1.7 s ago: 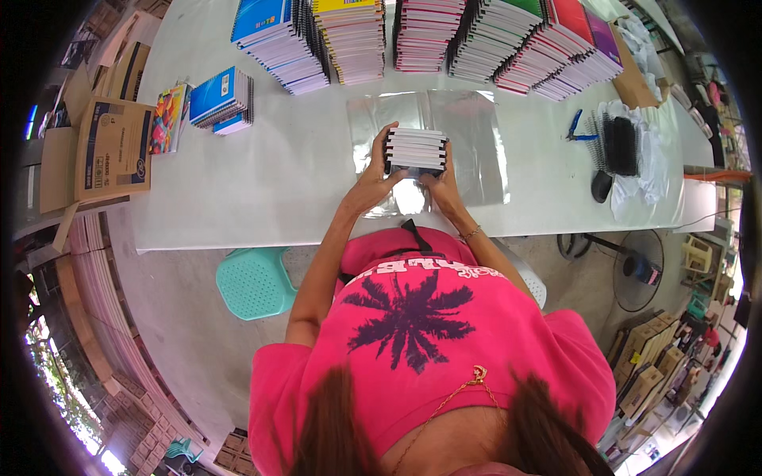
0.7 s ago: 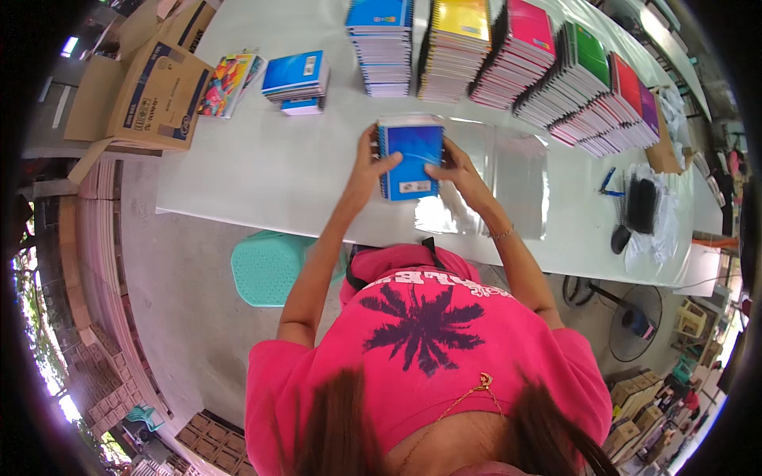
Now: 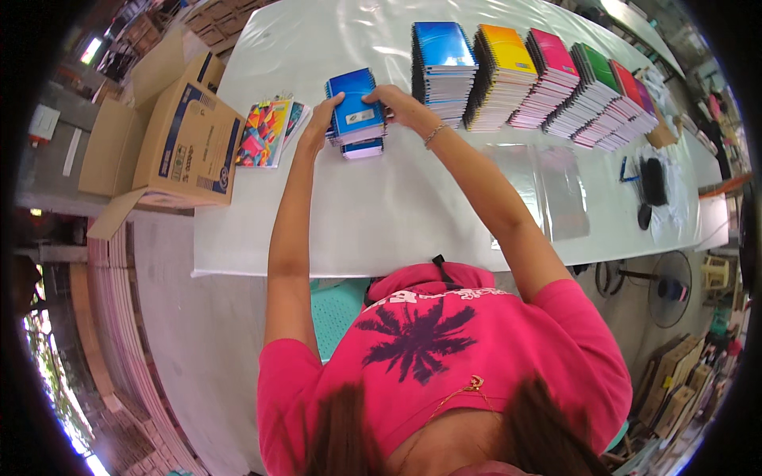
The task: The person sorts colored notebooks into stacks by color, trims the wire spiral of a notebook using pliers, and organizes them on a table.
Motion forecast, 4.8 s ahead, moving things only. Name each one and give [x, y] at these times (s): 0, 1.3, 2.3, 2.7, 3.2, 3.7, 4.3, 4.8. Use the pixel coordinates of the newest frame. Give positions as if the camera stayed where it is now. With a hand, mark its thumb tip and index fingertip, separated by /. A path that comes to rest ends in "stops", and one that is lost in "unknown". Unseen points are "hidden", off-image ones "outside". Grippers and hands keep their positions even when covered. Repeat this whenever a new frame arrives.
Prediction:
blue spiral notebook: [444, 44] [444, 44] [445, 40] [442, 23] [458, 104] [465, 105] [470, 112] [475, 107]
yellow spiral notebook: [507, 49] [507, 49] [507, 49] [507, 49] [507, 49] [501, 43] [504, 41] [540, 37]
left hand: [342, 93]/[342, 101] [334, 84]/[335, 92] [411, 99]/[399, 87] [420, 73]/[438, 75] [461, 93]/[450, 93] [469, 96]/[455, 94] [477, 103]/[460, 99] [476, 91]/[464, 92]
right hand: [360, 100]/[364, 101] [375, 105]/[372, 84] [456, 65]/[447, 50] [462, 42]/[456, 25] [500, 45]/[509, 34] [488, 51]/[500, 22] [491, 48]/[504, 18] [534, 33]/[541, 11]

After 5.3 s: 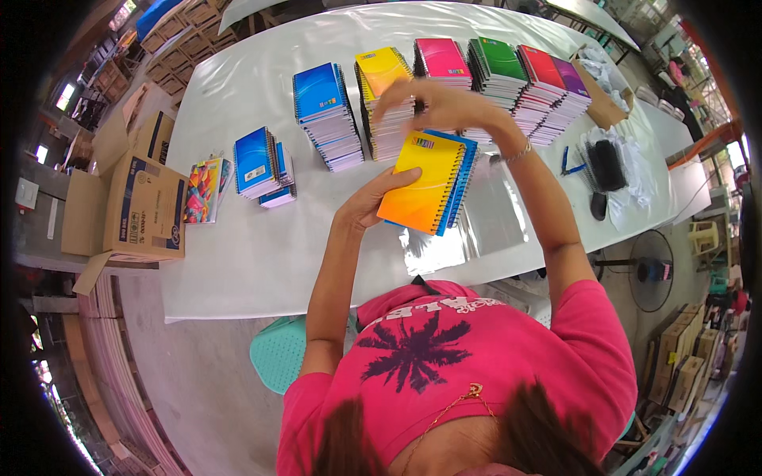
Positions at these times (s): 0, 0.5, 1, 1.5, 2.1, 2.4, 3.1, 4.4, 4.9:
blue spiral notebook: [458, 184] [423, 175] [443, 176] [449, 172] hidden hidden hidden hidden hidden
yellow spiral notebook: [421, 181] [425, 133] [452, 168] [456, 164] hidden hidden hidden hidden hidden
pink spiral notebook: [443, 57] [446, 46] [434, 131] [435, 128] [460, 108] [473, 109] [477, 106] hidden [483, 118]
green spiral notebook: [500, 58] [500, 58] [494, 52] [506, 37] [475, 153] [491, 149] [504, 141] [547, 151] [527, 154]
red spiral notebook: [541, 67] [541, 67] [541, 67] [541, 67] [541, 67] [536, 64] [534, 53] [516, 150] [499, 154]
left hand: [414, 163]/[425, 162] [407, 120]/[413, 114] [429, 124]/[432, 121] [426, 120]/[429, 117] [466, 136]/[475, 142] [482, 131]/[489, 136] [495, 124]/[499, 127] [508, 139]/[512, 138] [490, 147]/[492, 144]
right hand: [407, 132]/[381, 118] [483, 77]/[468, 51] [481, 59]/[503, 49] [514, 48]/[513, 31] [528, 77]/[512, 59] [521, 79]/[524, 61] [532, 64]/[529, 58] [552, 123]/[564, 114] [528, 179]/[551, 176]

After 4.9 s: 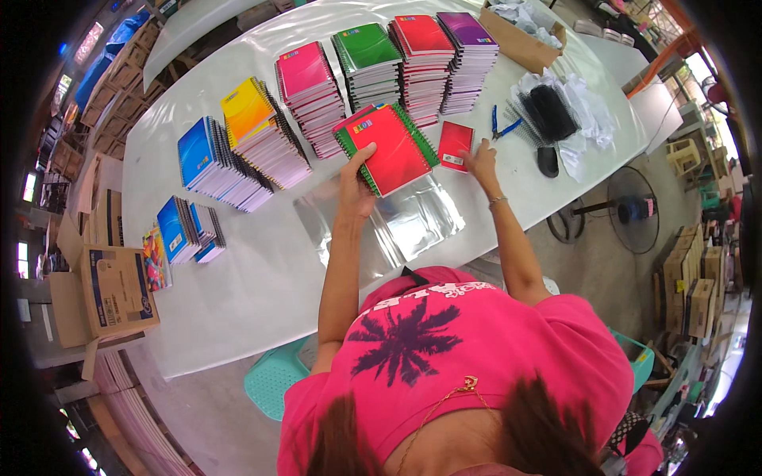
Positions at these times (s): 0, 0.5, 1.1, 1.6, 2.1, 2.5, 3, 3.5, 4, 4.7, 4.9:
blue spiral notebook: hidden hidden hidden hidden hidden [281, 291] [259, 278] [268, 286] [263, 286] [175, 220] [172, 202]
pink spiral notebook: [354, 118] [355, 118] [372, 120] hidden hidden hidden hidden hidden hidden hidden hidden
green spiral notebook: [420, 137] [425, 138] [442, 149] [421, 145] [365, 216] hidden hidden hidden hidden hidden hidden
red spiral notebook: [387, 149] [396, 146] [419, 130] [396, 136] [346, 225] hidden hidden hidden hidden hidden hidden
red spiral notebook: [455, 146] [487, 128] [402, 164] [384, 162] [353, 268] hidden hidden hidden hidden hidden hidden
purple spiral notebook: [466, 30] [466, 30] [460, 30] [452, 14] [316, 232] hidden hidden hidden hidden hidden hidden
left hand: [370, 147]/[379, 140] [370, 140]/[384, 135] [392, 148]/[404, 141] [358, 152]/[380, 147] [311, 235]/[326, 225] [239, 303]/[254, 281] [256, 294]/[227, 272] [257, 298]/[226, 273] [258, 296]/[232, 270] [145, 246]/[139, 233] [143, 225]/[139, 217]
right hand: [455, 153]/[482, 142] [478, 124]/[475, 107] [473, 38]/[492, 49] [473, 21]/[482, 14] [381, 233]/[351, 216] [290, 306]/[263, 277] [257, 289]/[237, 249] [265, 292]/[244, 259] [252, 296]/[227, 269] [166, 222]/[176, 221] [163, 203]/[171, 203]

